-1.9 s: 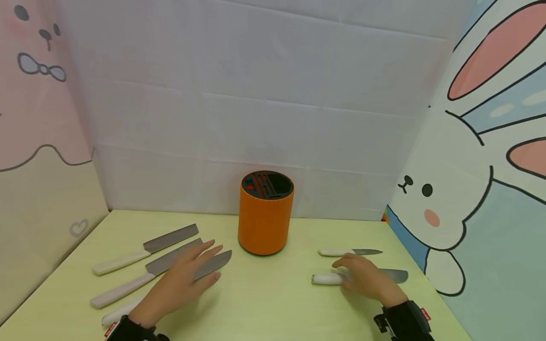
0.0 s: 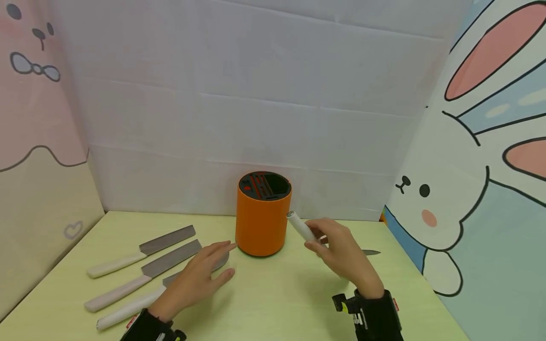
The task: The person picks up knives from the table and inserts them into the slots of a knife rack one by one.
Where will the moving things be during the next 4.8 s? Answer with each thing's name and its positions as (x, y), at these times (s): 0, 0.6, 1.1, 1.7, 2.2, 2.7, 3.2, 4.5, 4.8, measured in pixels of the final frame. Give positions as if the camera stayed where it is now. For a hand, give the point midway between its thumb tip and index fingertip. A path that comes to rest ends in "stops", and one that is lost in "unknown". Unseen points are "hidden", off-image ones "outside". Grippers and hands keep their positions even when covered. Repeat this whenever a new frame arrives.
white-handled medium kitchen knife: (317, 244) (298, 244) (281, 246) (281, 247) (279, 249) (280, 249) (279, 247) (277, 219) (279, 204)
left hand: (235, 257) (237, 252) (237, 250) (243, 241) (271, 207) (290, 202) (291, 207) (286, 171) (286, 152)
right hand: (302, 237) (290, 226) (284, 223) (281, 225) (279, 226) (277, 226) (277, 225) (294, 225) (305, 233)

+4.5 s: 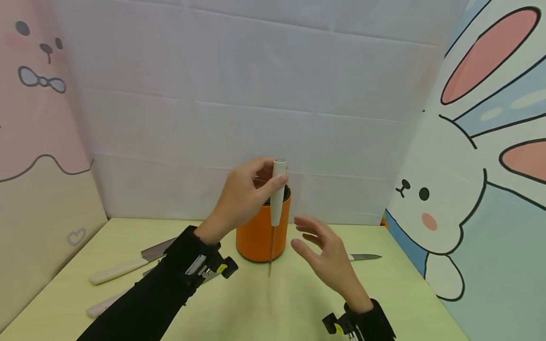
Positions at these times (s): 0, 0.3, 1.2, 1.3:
white-handled medium kitchen knife: (275, 223) (277, 207) (282, 154) (281, 149)
left hand: (283, 175) (284, 157) (292, 95) (292, 91)
right hand: (293, 229) (304, 237) (308, 242) (308, 243)

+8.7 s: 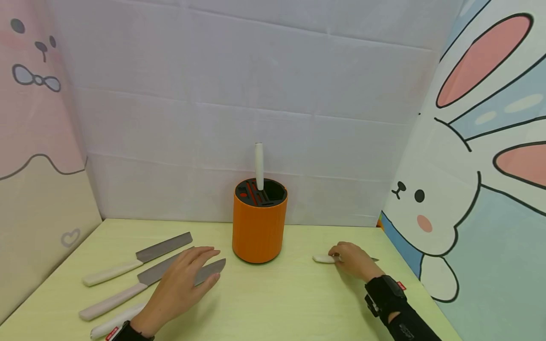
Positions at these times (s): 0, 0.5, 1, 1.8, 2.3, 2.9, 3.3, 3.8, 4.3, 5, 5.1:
small white-handled paring knife: (341, 259) (337, 258) (324, 251) (282, 246) (274, 250) (272, 253) stops
left hand: (218, 264) (219, 264) (221, 264) (221, 264) (221, 264) (221, 260) (239, 242) (265, 221) (273, 221) stops
right hand: (330, 260) (329, 257) (311, 247) (278, 236) (272, 237) (271, 240) (268, 241) stops

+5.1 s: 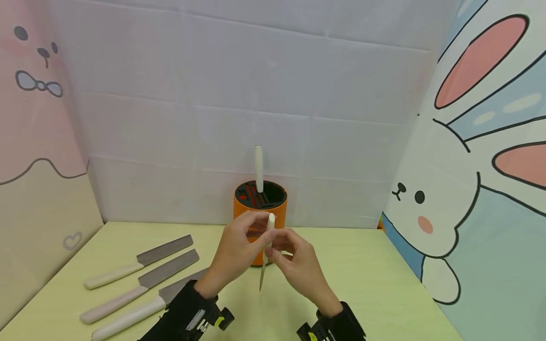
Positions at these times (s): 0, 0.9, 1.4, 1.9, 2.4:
small white-handled paring knife: (266, 256) (269, 206) (268, 181) (262, 162) (262, 168)
left hand: (275, 224) (276, 170) (274, 142) (269, 125) (267, 133)
right hand: (265, 243) (286, 250) stops

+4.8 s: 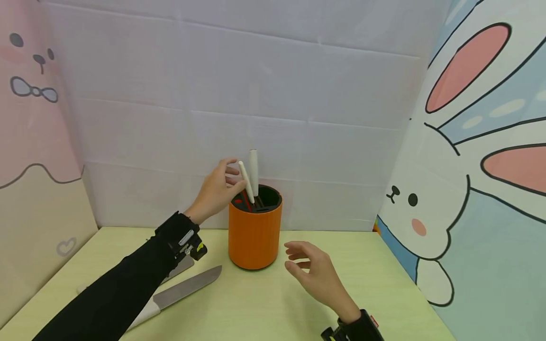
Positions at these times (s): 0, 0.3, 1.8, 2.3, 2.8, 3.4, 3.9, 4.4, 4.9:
large white-handled chef's knife: (160, 300) (160, 300) (159, 300) (158, 300) (168, 302) (208, 297) (231, 295) (255, 295) (264, 297)
left hand: (240, 171) (228, 189) (147, 313) (144, 318) (153, 318) (194, 310) (219, 306) (243, 304) (254, 305)
right hand: (283, 255) (284, 254) (302, 271) (301, 273) (300, 273) (298, 274) stops

